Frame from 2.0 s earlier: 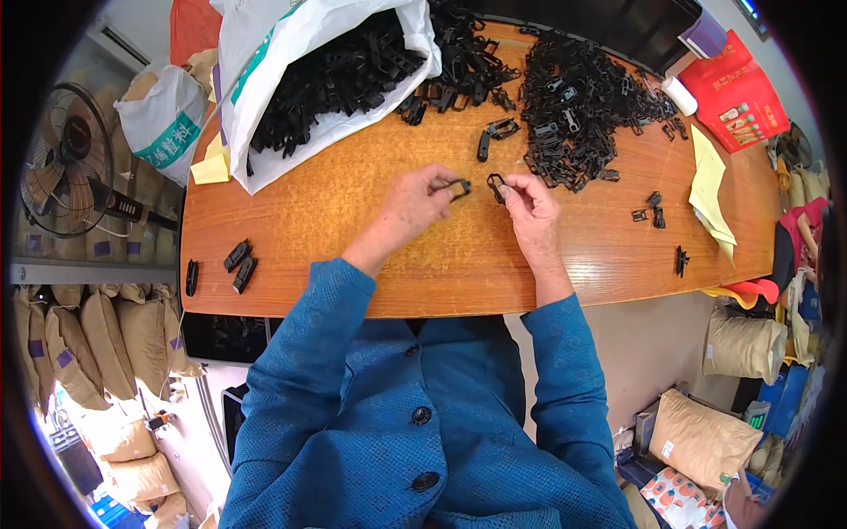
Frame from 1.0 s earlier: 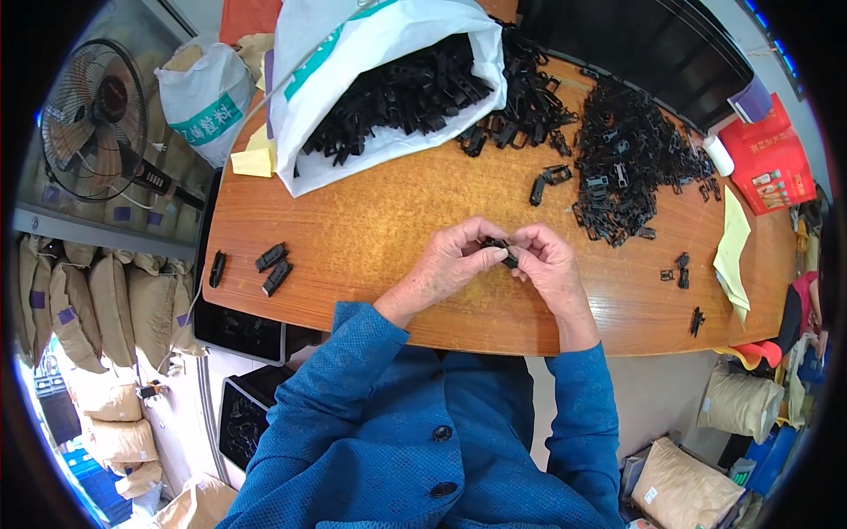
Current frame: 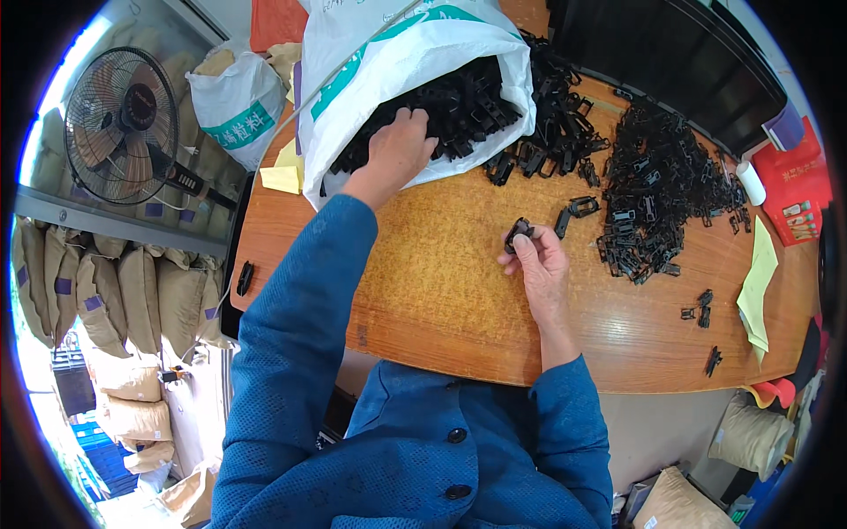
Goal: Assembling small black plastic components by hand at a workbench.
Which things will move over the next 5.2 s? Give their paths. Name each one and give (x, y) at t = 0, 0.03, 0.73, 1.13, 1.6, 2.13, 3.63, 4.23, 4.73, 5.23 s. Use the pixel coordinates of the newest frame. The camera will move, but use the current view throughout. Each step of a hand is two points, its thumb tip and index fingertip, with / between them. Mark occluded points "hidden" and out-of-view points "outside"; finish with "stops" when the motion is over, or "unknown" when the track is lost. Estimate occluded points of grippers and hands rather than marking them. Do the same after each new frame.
black plastic buckle frame: (517, 235) (519, 236) (484, 274) (482, 288) (484, 290) (483, 276) hidden hidden (498, 306) (498, 306)
long black plastic buckle base: hidden hidden (465, 248) (465, 254) (471, 279) (466, 269) hidden hidden hidden hidden
black plastic buckle frame: (561, 222) (561, 222) (561, 222) (561, 222) (561, 222) (561, 222) (538, 295) (521, 300) (519, 264) (529, 250)
left hand: (433, 136)/(420, 120) (433, 137)/(421, 122) (462, 262)/(469, 218) (460, 266)/(470, 226) (473, 293)/(480, 263) (494, 281)/(491, 245) (528, 302)/(535, 278) (526, 314)/(530, 288) (495, 230)/(489, 218) (438, 201)/(443, 193)
right hand: (523, 235)/(517, 233) (521, 236)/(516, 234) (492, 276)/(488, 262) (491, 286)/(489, 276) (492, 294)/(492, 290) (499, 277)/(500, 267) (561, 294)/(566, 292) (538, 303)/(538, 303) (528, 274)/(530, 256) (533, 260)/(535, 247)

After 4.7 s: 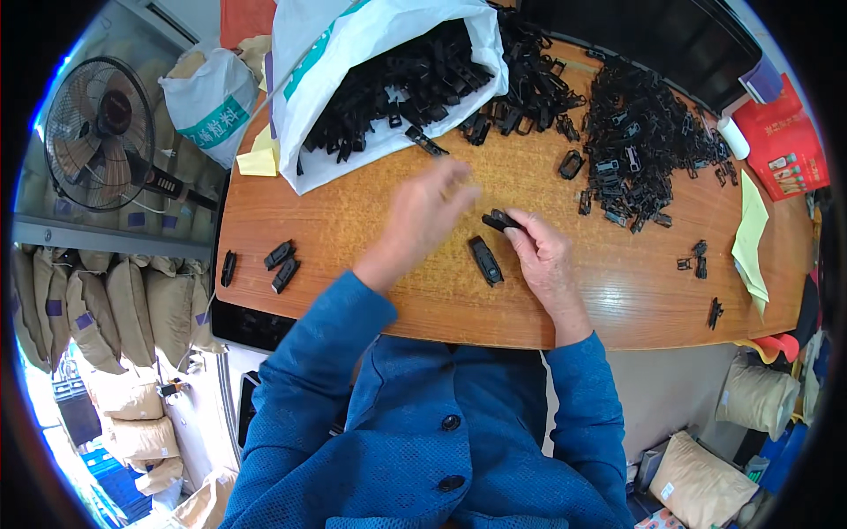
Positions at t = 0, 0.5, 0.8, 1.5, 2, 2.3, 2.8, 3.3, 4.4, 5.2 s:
black plastic buckle frame: (500, 221) (509, 207) (507, 212) (482, 234) (484, 240) (483, 232) (506, 198) stops
long black plastic buckle base: (426, 142) (422, 157) (420, 158) (458, 228) (471, 240) (467, 228) hidden hidden hidden hidden
black plastic buckle frame: hidden hidden hidden hidden hidden hidden hidden hidden (526, 213) (499, 217)
black plastic buckle frame: (570, 164) (570, 164) (570, 164) (570, 164) (570, 164) (570, 164) (570, 164) (551, 163) stops
left hand: (471, 189)/(463, 178) (410, 169)/(414, 160) (407, 171)/(405, 154) (463, 204)/(469, 214) (493, 246)/(486, 223) (496, 234)/(489, 200) (536, 198)/(523, 175) (547, 157)/(540, 141) (522, 201)/(535, 193) (511, 210)/(504, 203)
right hand: (510, 230)/(510, 212) (515, 217)/(515, 204) (513, 221)/(511, 206) (492, 239)/(488, 228) (494, 246)/(488, 239) (502, 237)/(497, 224) (584, 201)/(593, 190) (583, 195)/(586, 187) (534, 209)/(531, 213) (509, 221)/(500, 209)

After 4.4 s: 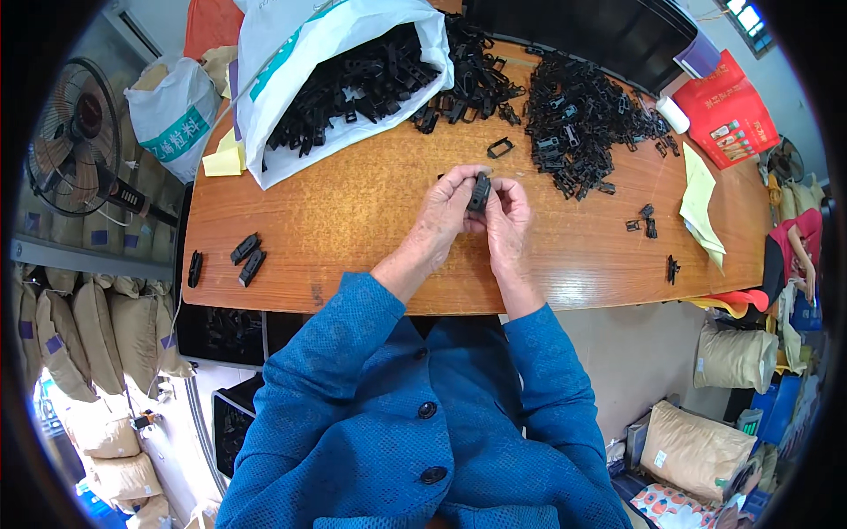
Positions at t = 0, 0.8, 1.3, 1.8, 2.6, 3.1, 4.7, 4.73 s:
black plastic buckle frame: (479, 193) (455, 197) (465, 182) (466, 189) (443, 219) (438, 205) (450, 222) (450, 222)
long black plastic buckle base: hidden hidden hidden (401, 181) (431, 218) (424, 205) hidden hidden
black plastic buckle frame: (499, 148) (499, 148) (499, 148) (499, 148) (499, 148) (499, 148) (473, 143) (471, 144)
left hand: (475, 179)/(486, 173) (465, 190)/(459, 185) (351, 121)/(355, 107) (398, 191)/(388, 172) (434, 230)/(443, 192) (457, 215)/(443, 177) (473, 151)/(471, 142) (471, 153)/(470, 144)
right hand: (487, 187)/(484, 191) (464, 202)/(455, 192) (476, 187)/(470, 176) (478, 190)/(471, 180) (457, 221)/(451, 213) (458, 203)/(455, 191) (493, 148)/(486, 141) (491, 148)/(484, 140)

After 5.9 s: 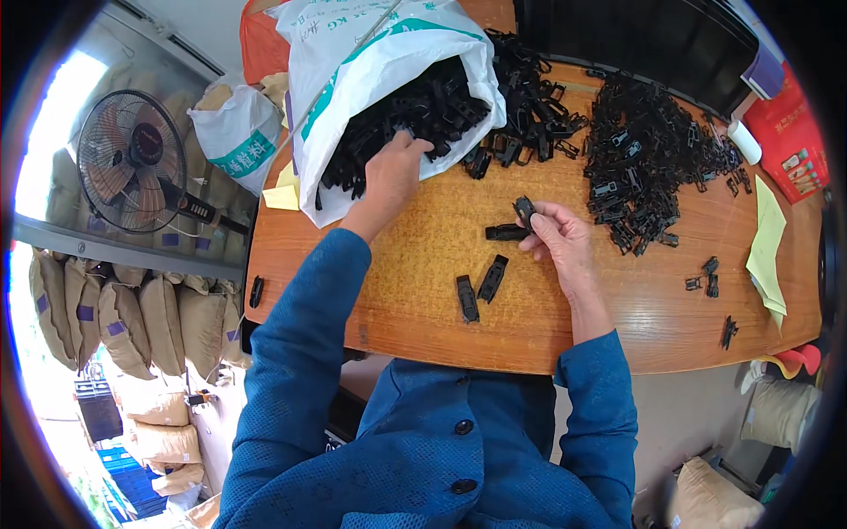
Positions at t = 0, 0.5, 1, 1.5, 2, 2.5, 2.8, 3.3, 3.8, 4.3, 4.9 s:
black plastic buckle frame: (525, 212) (514, 219) (493, 241) (496, 236) (498, 223) (520, 279) stops
long black plastic buckle base: hidden (432, 174) (474, 229) (483, 232) (483, 220) hidden hidden hidden hidden hidden hidden
small black plastic lever: hidden hidden (567, 149) (567, 149) (567, 149) (567, 149) (569, 162) (573, 184) (571, 185) (563, 182) hidden
black plastic buckle frame: hidden hidden hidden hidden hidden hidden hidden hidden hidden (534, 173) (525, 195)
left hand: (413, 159)/(422, 148) (435, 184)/(433, 170) (490, 208)/(494, 215) (492, 200)/(492, 215) (509, 227)/(502, 194) (525, 230)/(527, 213) (551, 154)/(560, 145) (563, 196)/(565, 187) (549, 126)/(551, 117) (539, 166)/(540, 165) (519, 191)/(523, 188)
right hand: (535, 215)/(527, 206) (523, 221)/(517, 213) (502, 242)/(497, 233) (503, 238)/(501, 232) (519, 225)/(515, 212) (550, 208)/(550, 210) (561, 195)/(560, 200) (581, 192)/(572, 186) (570, 195)/(568, 191) (562, 192)/(560, 187) (539, 210)/(541, 200)

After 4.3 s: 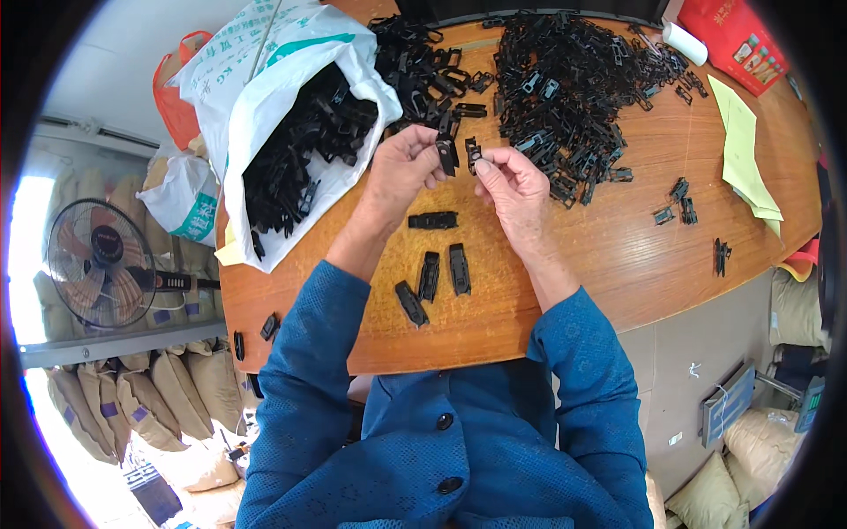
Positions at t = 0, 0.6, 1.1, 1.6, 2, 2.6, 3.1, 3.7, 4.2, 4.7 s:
black plastic buckle frame: (447, 153) (440, 184) (458, 181) (442, 194) (426, 205) (422, 213) (420, 207) (446, 224) (454, 246) (454, 246)
long black plastic buckle base: hidden hidden hidden (337, 170) (407, 195) (412, 212) (404, 205) hidden hidden hidden
left hand: (445, 146)/(447, 144) (433, 179)/(436, 174) (372, 169)/(372, 156) (349, 175)/(340, 166) (393, 180)/(393, 186) (430, 212)/(426, 198) (434, 210)/(428, 175) (452, 210)/(454, 200) (463, 128)/(465, 112) (436, 217)/(432, 206)
right hand: (477, 165)/(475, 160) (456, 192)/(454, 183) (466, 192)/(464, 178) (450, 201)/(446, 186) (439, 210)/(436, 200) (437, 217)/(435, 211) (441, 207)/(440, 199) (481, 195)/(486, 190) (533, 162)/(528, 140) (533, 140)/(533, 138)

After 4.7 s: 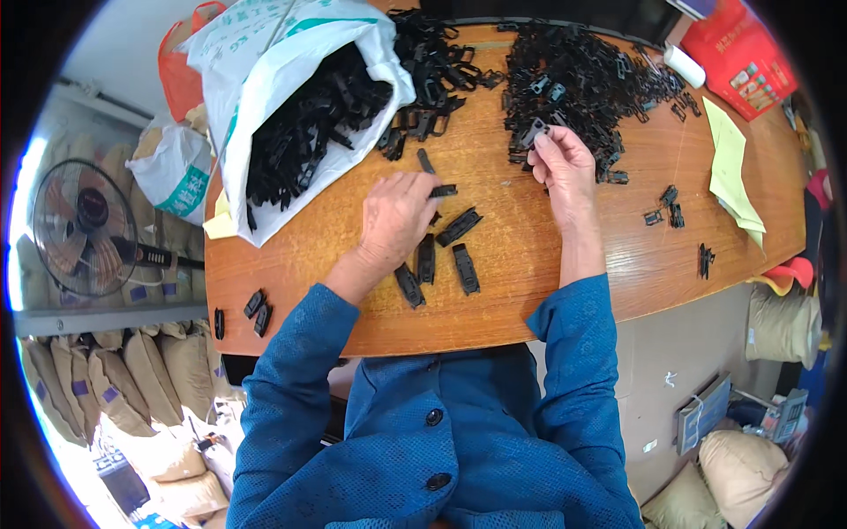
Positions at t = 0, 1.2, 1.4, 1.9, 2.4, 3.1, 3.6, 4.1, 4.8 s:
black plastic buckle frame: (442, 190) (432, 183) (442, 188) (444, 185) (442, 192) (464, 170) (464, 174) (465, 172) (458, 179)
small black plastic lever: (533, 134) (451, 184) (452, 189) hidden hidden hidden hidden hidden hidden
left hand: (440, 201)/(438, 189) (426, 178)/(438, 168) (436, 185)/(449, 173) (434, 183)/(448, 169) (430, 187)/(440, 182) (454, 185)/(452, 179) (456, 186)/(456, 182) (450, 182)/(454, 178) (456, 187)/(450, 185)
right hand: (540, 136)/(541, 134) (458, 190)/(454, 184) (454, 192)/(447, 189) (454, 186)/(449, 186) (446, 203)/(441, 167) (473, 174)/(466, 162) (476, 178)/(473, 167) (475, 180)/(475, 159) (467, 194)/(464, 171)

